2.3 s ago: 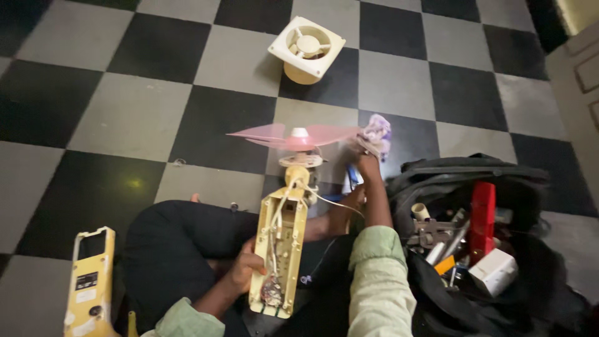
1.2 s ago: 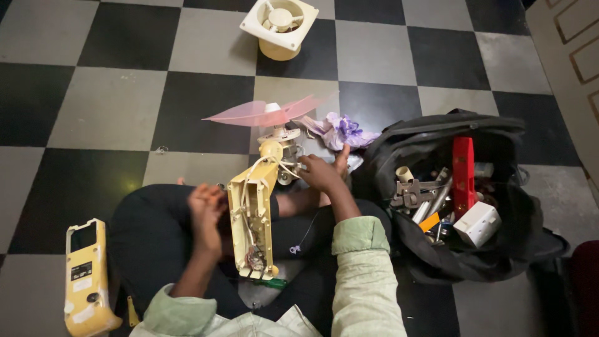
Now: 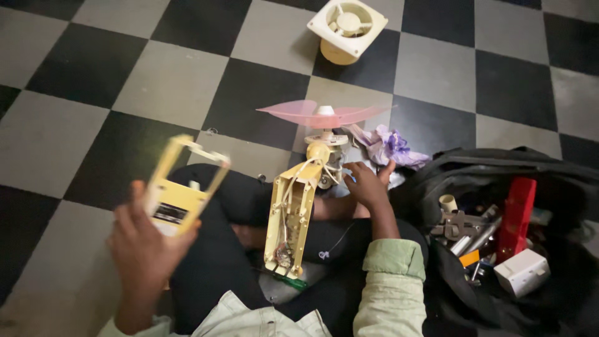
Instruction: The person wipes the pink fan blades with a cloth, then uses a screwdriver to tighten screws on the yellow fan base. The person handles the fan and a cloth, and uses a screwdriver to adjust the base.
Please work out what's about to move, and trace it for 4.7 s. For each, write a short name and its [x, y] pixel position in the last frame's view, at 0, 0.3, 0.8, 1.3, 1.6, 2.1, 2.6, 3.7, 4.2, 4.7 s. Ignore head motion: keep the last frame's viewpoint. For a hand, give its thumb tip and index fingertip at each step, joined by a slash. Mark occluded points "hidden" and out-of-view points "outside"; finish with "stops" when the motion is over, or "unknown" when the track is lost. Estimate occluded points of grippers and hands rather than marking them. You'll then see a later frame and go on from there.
yellow fan with pink blades: [304, 175] [304, 175] [309, 173] [305, 172] [304, 172] [303, 169] [302, 170] [321, 158] [323, 150] [325, 154]
yellow base cover with black label: [176, 208] [201, 209] [271, 221] [279, 229] [282, 229] [282, 227] [284, 231] [303, 216] [303, 210] [305, 211]
left hand: [193, 225]/[132, 183] [241, 238]/[179, 189] [288, 242]/[247, 196] [296, 252]/[255, 210] [300, 254]/[260, 213] [294, 250]/[261, 213] [280, 239]/[276, 216] [275, 264]/[286, 231] [274, 257]/[284, 231] [143, 222]/[147, 209]
right hand: [345, 176]/[344, 165] [353, 169]/[350, 162] [323, 186]/[320, 172] [298, 194]/[298, 173] [299, 192]/[300, 173] [303, 187]/[314, 166] [304, 197]/[308, 173] [313, 206]/[324, 182] [303, 215]/[317, 188] [308, 212]/[320, 192]

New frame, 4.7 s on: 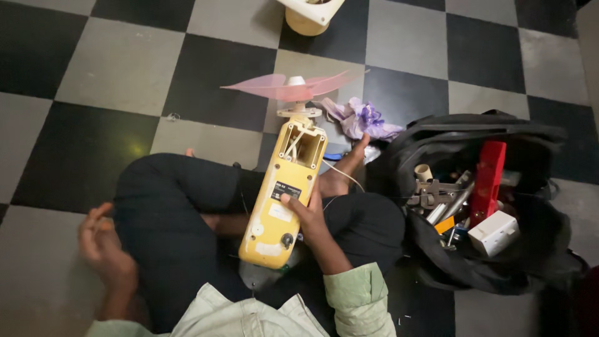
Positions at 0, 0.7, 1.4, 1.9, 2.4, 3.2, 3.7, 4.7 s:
yellow fan with pink blades: [299, 134] [298, 131] [300, 135] [294, 140] [287, 140] stops
yellow base cover with black label: [283, 196] [280, 195] [282, 198] [275, 205] [265, 204] stops
square metal mounting bracket: hidden hidden [103, 264] [239, 169] [264, 169] [269, 170] [279, 177] [276, 162]
left hand: [103, 224]/[107, 209] [137, 266]/[126, 269] [97, 259]/[75, 258] [229, 167]/[227, 148] [256, 169]/[247, 159] [267, 192]/[265, 159] [263, 195]/[293, 182] [256, 180]/[267, 154]
right hand: [285, 197]/[297, 174] [281, 198]/[293, 172] [282, 199]/[295, 173] [276, 207]/[290, 177] [266, 206]/[284, 172] [265, 206]/[290, 167] [264, 209]/[291, 168] [263, 211]/[293, 168]

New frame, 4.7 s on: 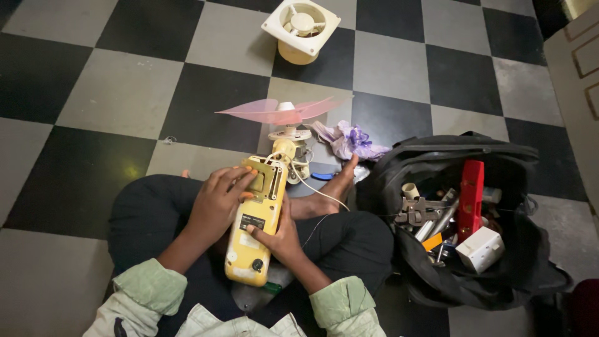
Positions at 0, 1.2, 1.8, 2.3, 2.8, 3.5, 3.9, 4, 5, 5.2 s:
yellow fan with pink blades: [276, 163] [277, 161] [274, 162] [274, 160] [276, 162] [284, 161] [291, 165] [289, 164] [267, 165] [257, 169]
yellow base cover with black label: [255, 225] [253, 224] [253, 223] [251, 219] [258, 215] [254, 207] [258, 212] [256, 212] [245, 221] [239, 229]
square metal mounting bracket: [261, 180] [260, 181] [258, 182] [259, 177] [262, 171] [260, 162] [265, 168] [263, 168] [249, 179] [243, 187]
small silver screw: hidden hidden hidden hidden hidden [392, 329] [392, 331] [391, 331] [357, 254] [320, 233]
left hand: [243, 197]/[253, 172] [253, 199]/[255, 176] [252, 194]/[259, 189] [252, 188]/[261, 191] [255, 182]/[266, 184] [258, 180]/[264, 173] [262, 187]/[270, 175] [260, 187]/[269, 177] [245, 193]/[253, 195] [238, 200]/[245, 203]
right hand: [250, 227]/[280, 186] [250, 228]/[278, 186] [250, 229]/[279, 186] [317, 214]/[324, 195] [461, 323]/[461, 317] outside/[405, 334] [386, 336]/[394, 336] [389, 334]/[393, 334] [357, 262]/[362, 260] [319, 242]/[322, 236]

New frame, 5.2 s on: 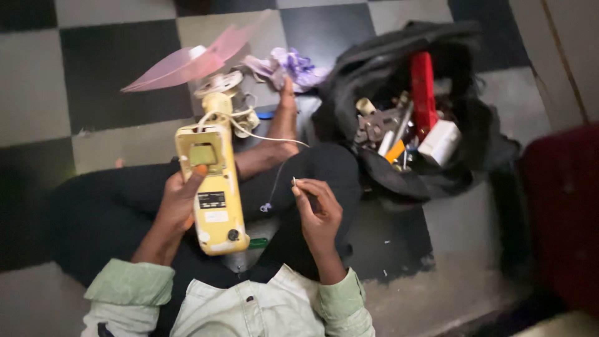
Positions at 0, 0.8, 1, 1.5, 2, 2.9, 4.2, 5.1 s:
yellow fan with pink blades: [211, 129] [231, 135] [231, 132] [238, 133] [239, 134] [241, 131] [238, 124] [237, 127]
yellow base cover with black label: [213, 198] [232, 203] [234, 202] [241, 202] [243, 202] [243, 200] [234, 194] [233, 196]
square metal mounting bracket: [202, 154] [232, 166] [232, 164] [240, 166] [242, 165] [241, 162] [227, 152] [226, 154]
small silver screw: [294, 181] [246, 146] [244, 143] [256, 145] [254, 143] [260, 140] hidden hidden
left hand: [200, 169]/[212, 169] [228, 179]/[233, 175] [229, 177]/[234, 171] [239, 179]/[242, 173] [240, 180]/[243, 172] [239, 175]/[245, 170] [225, 165]/[233, 164] [225, 168]/[232, 166]
right hand: [295, 190]/[297, 184] [247, 147]/[249, 143] [246, 148]/[250, 144] [256, 147]/[259, 144] [253, 147]/[260, 144] [271, 142]/[267, 136] [322, 106]/[323, 104] [266, 253]/[261, 238]

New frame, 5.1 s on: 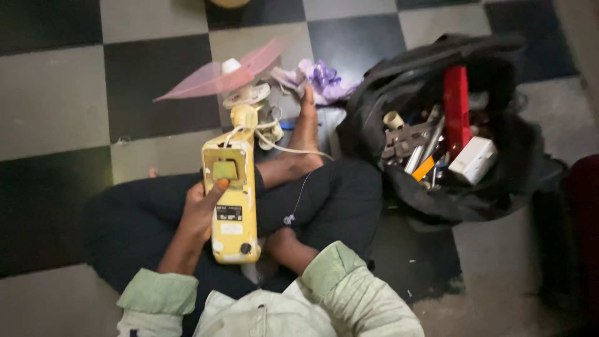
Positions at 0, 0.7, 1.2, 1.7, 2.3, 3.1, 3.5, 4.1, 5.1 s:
yellow fan with pink blades: [236, 142] [238, 141] [249, 144] [264, 148] stops
yellow base cover with black label: [230, 210] [233, 208] [259, 213] [280, 212] stops
square metal mounting bracket: [225, 168] [230, 168] [251, 173] [279, 178] stops
green-handled screwdriver: hidden [301, 230] [344, 225] [341, 219] [333, 209] [330, 208] [324, 208] [332, 199] [331, 206]
left hand: [223, 183]/[230, 180] [227, 181]/[236, 179] [253, 188]/[256, 186] [280, 191]/[274, 177] stops
right hand: [263, 267]/[258, 251] [318, 240]/[314, 225] [365, 260]/[382, 253] [362, 253]/[380, 240] [348, 236]/[360, 232] [344, 234]/[357, 228] [322, 225]/[350, 231] [359, 235]/[354, 203] [330, 242]/[366, 227]

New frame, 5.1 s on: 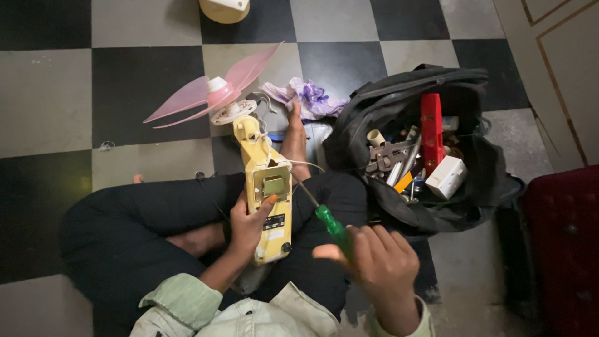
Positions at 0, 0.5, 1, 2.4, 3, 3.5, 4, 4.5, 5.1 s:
green-handled screwdriver: [325, 214] [330, 206] [320, 215] [329, 203] [321, 189] [330, 190] [332, 190] [326, 195] [323, 194]
right hand: [324, 249]/[357, 235] [345, 232]/[349, 217] [313, 234]/[339, 223] [333, 216]/[346, 208] [327, 205]/[338, 206] [343, 203]/[352, 195] [345, 199]/[342, 183] [348, 218]/[339, 194] [343, 225]/[330, 195]

